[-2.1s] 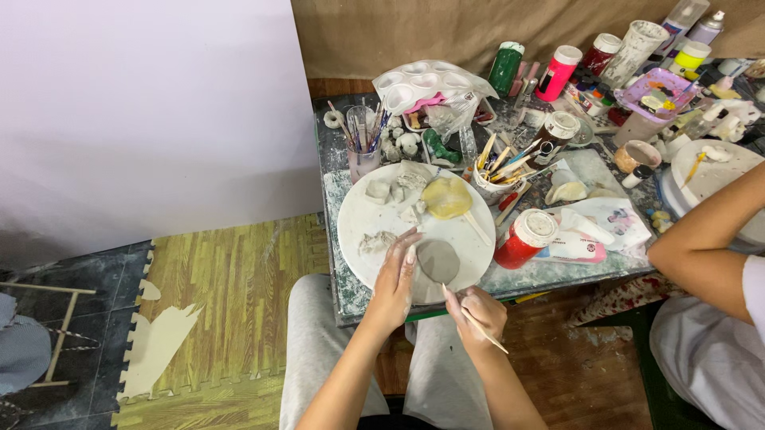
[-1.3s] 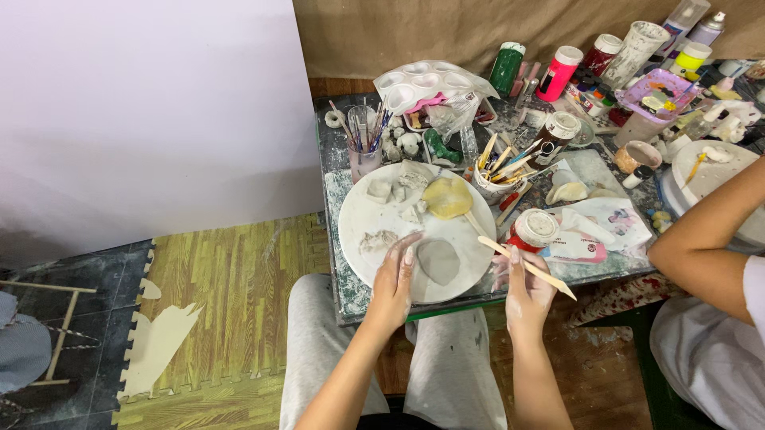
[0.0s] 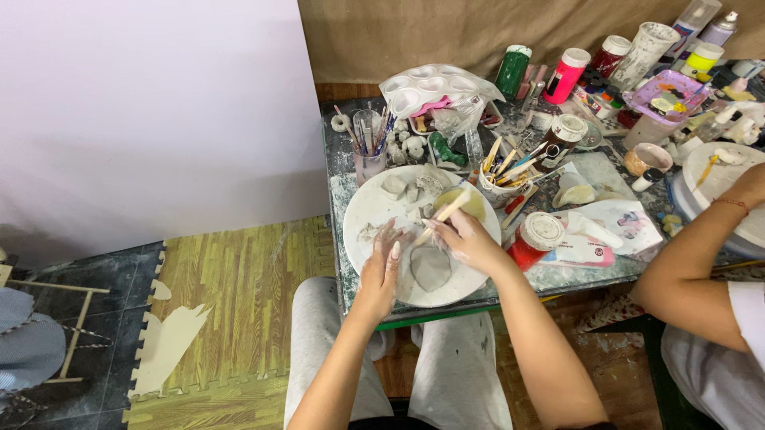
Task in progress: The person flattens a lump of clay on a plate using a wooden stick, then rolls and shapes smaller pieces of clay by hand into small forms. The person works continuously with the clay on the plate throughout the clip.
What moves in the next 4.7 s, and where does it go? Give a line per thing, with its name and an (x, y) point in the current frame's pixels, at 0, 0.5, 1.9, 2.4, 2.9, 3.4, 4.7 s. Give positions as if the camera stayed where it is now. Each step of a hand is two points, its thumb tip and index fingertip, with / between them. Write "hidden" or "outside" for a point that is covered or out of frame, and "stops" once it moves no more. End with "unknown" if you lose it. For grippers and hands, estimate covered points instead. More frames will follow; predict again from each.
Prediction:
wooden modeling stick: (441, 217) (417, 177) (380, 192) (377, 155) (405, 148) (422, 153) (438, 158)
left hand: (398, 245)/(392, 217) (387, 238)/(381, 210) (327, 222)/(325, 184) (336, 188)/(332, 156) (348, 183)/(344, 152) (345, 185)/(331, 139) (312, 173)/(322, 134)
right hand: (420, 217)/(423, 221) (386, 183)/(382, 183) (352, 168)/(358, 180) (350, 126)/(356, 140) (390, 119)/(384, 131) (399, 124)/(397, 136) (409, 137)/(401, 154)

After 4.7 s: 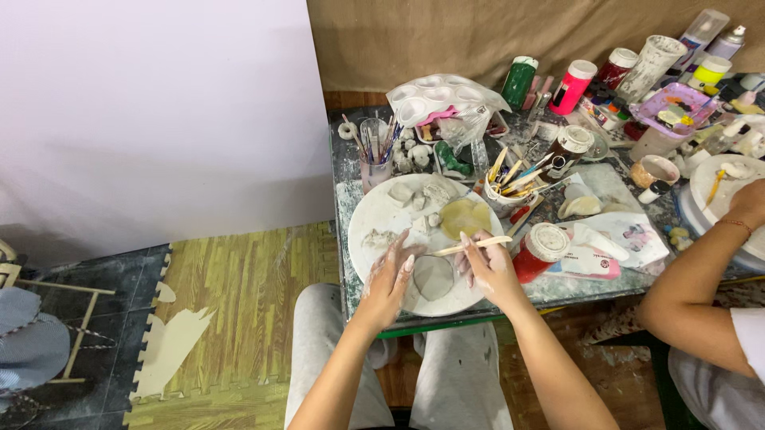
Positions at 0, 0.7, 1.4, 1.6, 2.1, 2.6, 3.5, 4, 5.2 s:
wooden modeling stick: (472, 245) (474, 238) (458, 226) (475, 248) (455, 280) (432, 318) (348, 266) hidden hidden
round white plate: (426, 245) (426, 245) (426, 245) (426, 245) (426, 245) (426, 245) (315, 144) outside hidden
left hand: (412, 257)/(409, 228) (395, 250)/(390, 216) (363, 247)/(369, 215) (366, 243)/(370, 213) (349, 243)/(357, 208) (335, 244)/(340, 203) (115, 57)/(247, 52) unknown
right hand: (457, 233)/(451, 240) (459, 231)/(455, 235) (445, 209)/(432, 219) (458, 239)/(446, 237) (442, 269)/(445, 268) (427, 297)/(435, 304) (290, 253)/(305, 225) unknown

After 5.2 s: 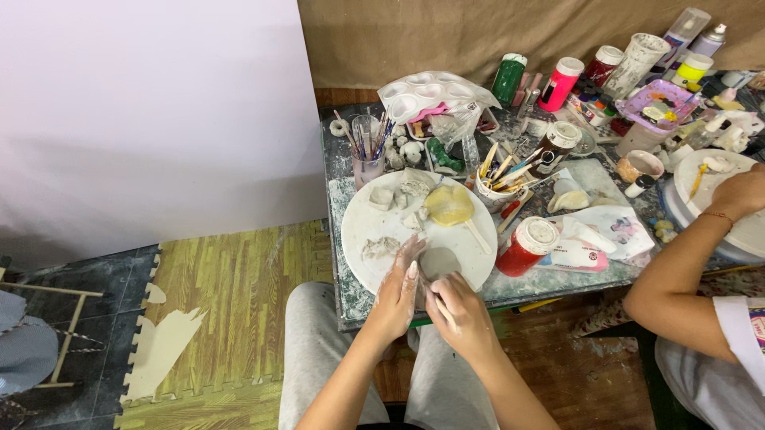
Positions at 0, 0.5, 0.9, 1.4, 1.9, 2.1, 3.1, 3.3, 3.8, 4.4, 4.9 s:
wooden modeling stick: (441, 307) (471, 246) (474, 240) (470, 271) (464, 293) (457, 301) (461, 296) (427, 302) (422, 296) (418, 290) (410, 284)
round white plate: (420, 240) (412, 250) (402, 247) stops
left hand: (414, 264)/(414, 237) (402, 274)/(398, 245) (398, 267)/(392, 234) (396, 265)/(397, 238) (397, 263)/(395, 236) (398, 263)/(398, 241) (396, 265)/(393, 243) (394, 262)/(393, 243) (393, 262)/(394, 245) (392, 259)/(394, 246) (387, 260)/(384, 240)
right hand: (431, 297)/(438, 295) (460, 246)/(455, 244) (462, 241)/(453, 237) (463, 276)/(457, 269) (462, 290)/(461, 289) (455, 296)/(456, 296) (456, 290)/(452, 289) (421, 306)/(424, 300) (414, 296)/(419, 294) (414, 292)/(417, 287) (405, 281)/(408, 280)

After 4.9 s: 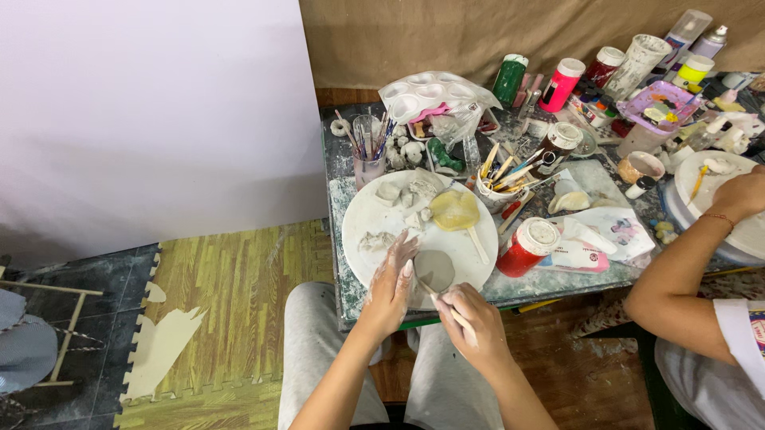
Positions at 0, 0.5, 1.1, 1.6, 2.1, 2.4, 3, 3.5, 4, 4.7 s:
wooden modeling stick: (448, 307) (441, 286) (464, 242) (436, 230) (476, 229) (476, 260) (463, 296) (464, 302) (460, 327) (507, 305)
left hand: (410, 265)/(403, 233) (414, 266)/(401, 231) (401, 261)/(394, 232) (396, 261)/(388, 232) (406, 259)/(398, 229) (404, 262)/(397, 231) (396, 264)/(393, 237) (397, 269)/(395, 241) (402, 275)/(401, 244) (404, 278)/(405, 245)
right hand: (438, 302)/(445, 301) (433, 280)/(436, 283) (456, 240)/(450, 239) (426, 224)/(422, 227) (463, 220)/(460, 226) (466, 260)/(461, 260) (457, 287)/(457, 289) (457, 292)/(458, 296) (446, 327)/(450, 319) (492, 298)/(493, 298)

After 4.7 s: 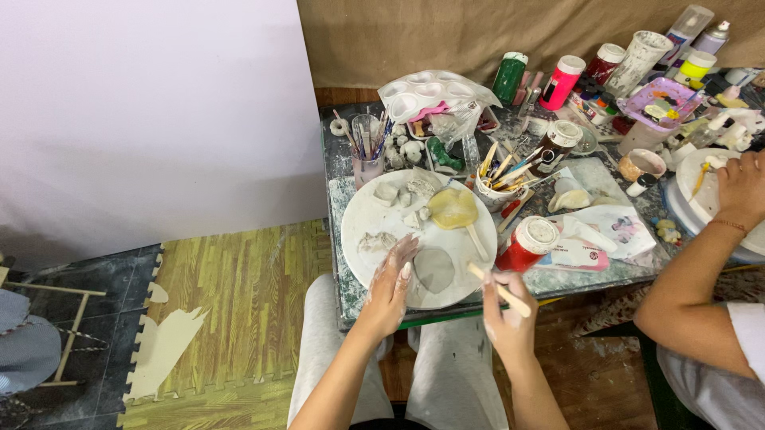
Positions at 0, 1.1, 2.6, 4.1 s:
wooden modeling stick: (498, 289) (512, 278) (473, 242) (500, 233)
small gray clay lump: (412, 221) (412, 221) (434, 222) (444, 283)
left hand: (408, 265)/(408, 238) (413, 268)/(414, 239) (399, 267)/(414, 236) (461, 292)/(433, 295)
right hand: (486, 284)/(487, 283) (490, 274)/(487, 267) (444, 224)/(438, 194) (460, 269)/(449, 264)

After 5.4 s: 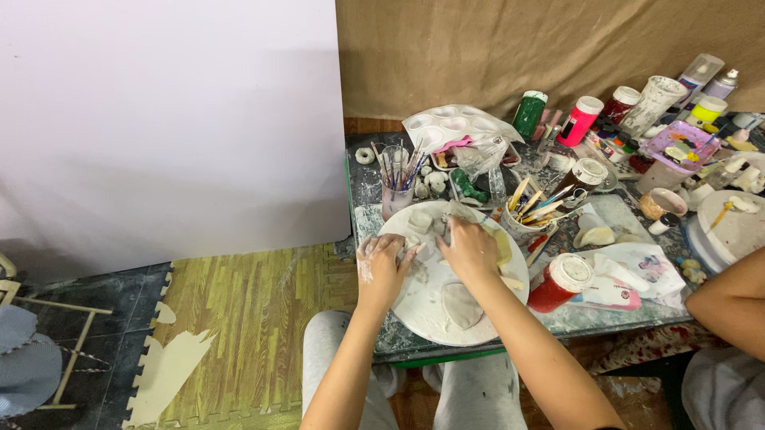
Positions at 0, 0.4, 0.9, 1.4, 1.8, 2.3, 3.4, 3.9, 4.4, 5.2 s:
small gray clay lump: hidden (427, 275) (419, 289) (411, 305) (384, 283) (389, 276) (409, 288) (416, 291) (411, 291) (427, 299)
left hand: (418, 249)/(403, 241) (429, 277)/(414, 281) (421, 287)/(415, 305) (404, 284)/(411, 310) (375, 260)/(387, 288) (382, 267)/(398, 274) (406, 281)/(412, 287) (405, 282)/(420, 292) (399, 284)/(413, 287) (405, 296)/(427, 313)
right hand: (432, 233)/(451, 223) (445, 259)/(433, 281) (431, 286)/(420, 302) (414, 294)/(418, 285) (413, 250)/(422, 238) (396, 282)/(386, 256) (407, 325)/(413, 282) (408, 321)/(410, 286) (417, 318)/(424, 273) (424, 308)/(426, 284)

